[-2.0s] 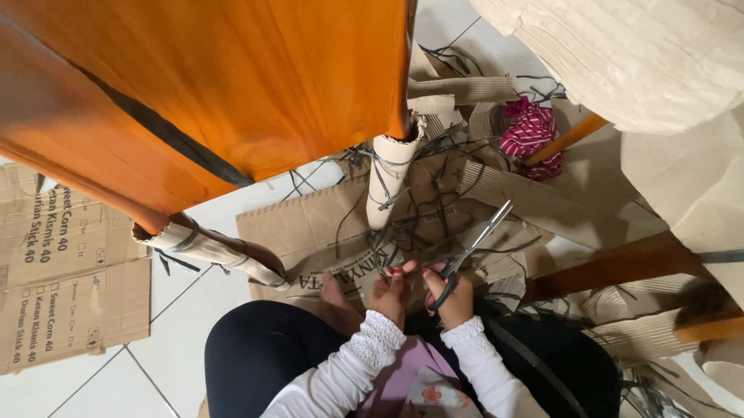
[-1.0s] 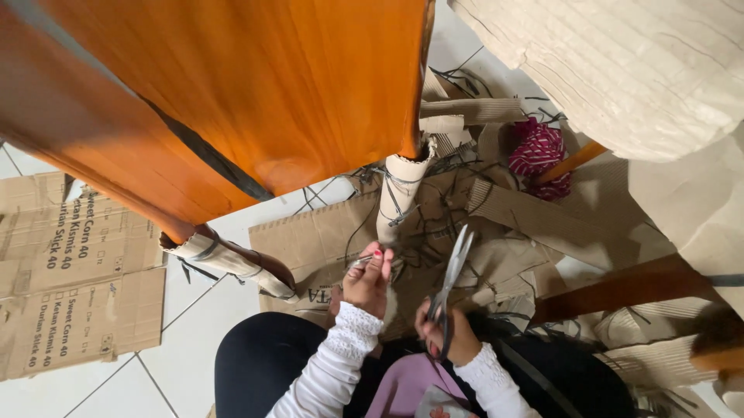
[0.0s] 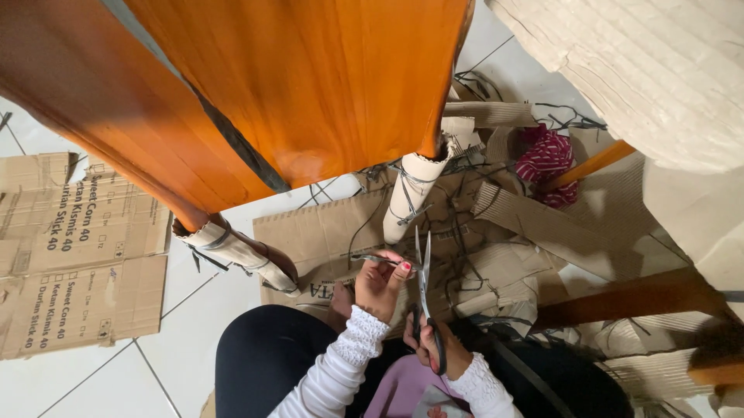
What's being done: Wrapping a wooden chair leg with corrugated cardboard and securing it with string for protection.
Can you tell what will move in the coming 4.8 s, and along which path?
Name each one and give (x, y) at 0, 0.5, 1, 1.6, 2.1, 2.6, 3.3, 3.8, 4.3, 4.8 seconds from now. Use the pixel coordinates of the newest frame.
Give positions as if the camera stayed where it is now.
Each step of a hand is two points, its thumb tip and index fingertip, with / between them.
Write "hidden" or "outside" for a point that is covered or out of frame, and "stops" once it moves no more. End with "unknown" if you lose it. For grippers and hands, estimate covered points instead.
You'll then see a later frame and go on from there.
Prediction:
black-handled scissors: (423, 295) (421, 297) (417, 298) (423, 288) (479, 297) (510, 274) (545, 267) (437, 294) (409, 314) (420, 302)
dark grey plastic string: (393, 262) (391, 261) (391, 263) (385, 264) (411, 288) (411, 262) (398, 252) (350, 248) (351, 249) (367, 263)
left hand: (407, 265)/(399, 261) (410, 268)/(399, 261) (409, 269)/(395, 261) (404, 273)/(388, 261) (430, 296)/(419, 287) (379, 247)/(374, 249) (334, 238)/(330, 232) (351, 248)/(344, 249) (378, 256)/(361, 248) (415, 279)/(399, 273)
right hand: (429, 323)/(409, 334) (408, 324)/(415, 337) (417, 327)/(422, 352) (408, 317)/(410, 337) (431, 301)/(436, 304) (474, 286)/(479, 280) (505, 273)/(513, 269) (406, 323)/(412, 320) (413, 341)/(400, 350) (410, 335)/(406, 333)

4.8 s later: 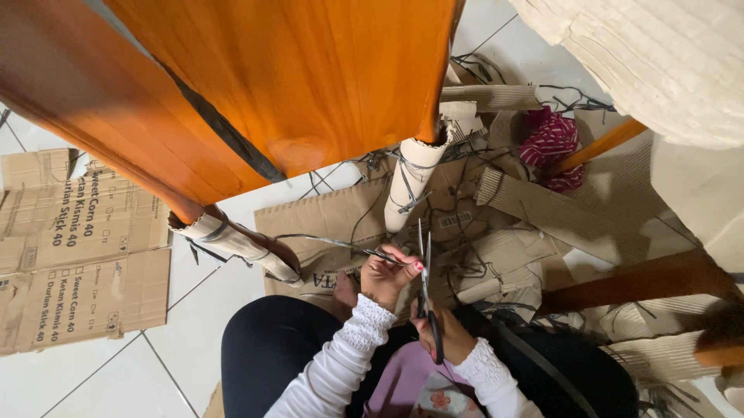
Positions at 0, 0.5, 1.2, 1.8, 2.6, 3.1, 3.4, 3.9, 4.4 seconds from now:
black-handled scissors: (425, 289) (435, 285) (433, 281) (428, 285) (423, 285) (466, 282) (481, 273) (543, 257) (413, 299)
dark grey plastic string: (372, 252) (373, 259) (373, 257) (372, 251) (369, 244) (391, 256) (393, 252) (394, 241) (363, 235)
left hand: (421, 266)/(404, 261) (420, 263)/(417, 259) (421, 263)/(412, 253) (420, 261)/(408, 252) (410, 256)/(395, 249) (435, 289)/(427, 276) (427, 263)/(422, 267) (384, 235)/(386, 233) (372, 236)/(379, 236)
right hand: (417, 322)/(412, 321) (416, 310)/(429, 305) (419, 304)/(430, 307) (421, 309)/(419, 321) (418, 311)/(429, 333) (439, 299)/(440, 290) (455, 291)/(458, 284) (507, 268)/(511, 265) (412, 335)/(417, 332)

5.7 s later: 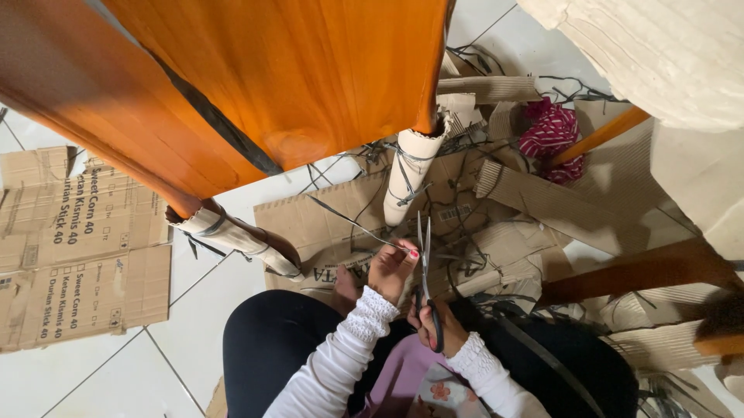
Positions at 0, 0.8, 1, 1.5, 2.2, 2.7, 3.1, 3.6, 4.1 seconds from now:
black-handled scissors: (424, 280) (425, 280) (427, 282) (423, 281) (457, 259) (490, 229) stops
dark grey plastic string: (381, 239) (386, 242) (391, 243) (382, 242) (415, 254) (429, 271) (435, 263) (448, 255) (444, 289)
left hand: (417, 252)/(415, 251) (421, 257)/(415, 257) (422, 260)/(420, 258) (418, 257)/(418, 256) (437, 279)/(428, 276) (440, 303)/(433, 295) (438, 319)/(434, 308) (435, 313)/(433, 302) (427, 305)/(430, 297)
right hand: (427, 307)/(412, 318) (424, 309)/(418, 324) (423, 311)/(419, 325) (421, 309)/(427, 329) (439, 280)/(449, 303) (465, 261)/(482, 249) (437, 277)/(433, 276) (444, 273)/(437, 266) (444, 273)/(451, 256)

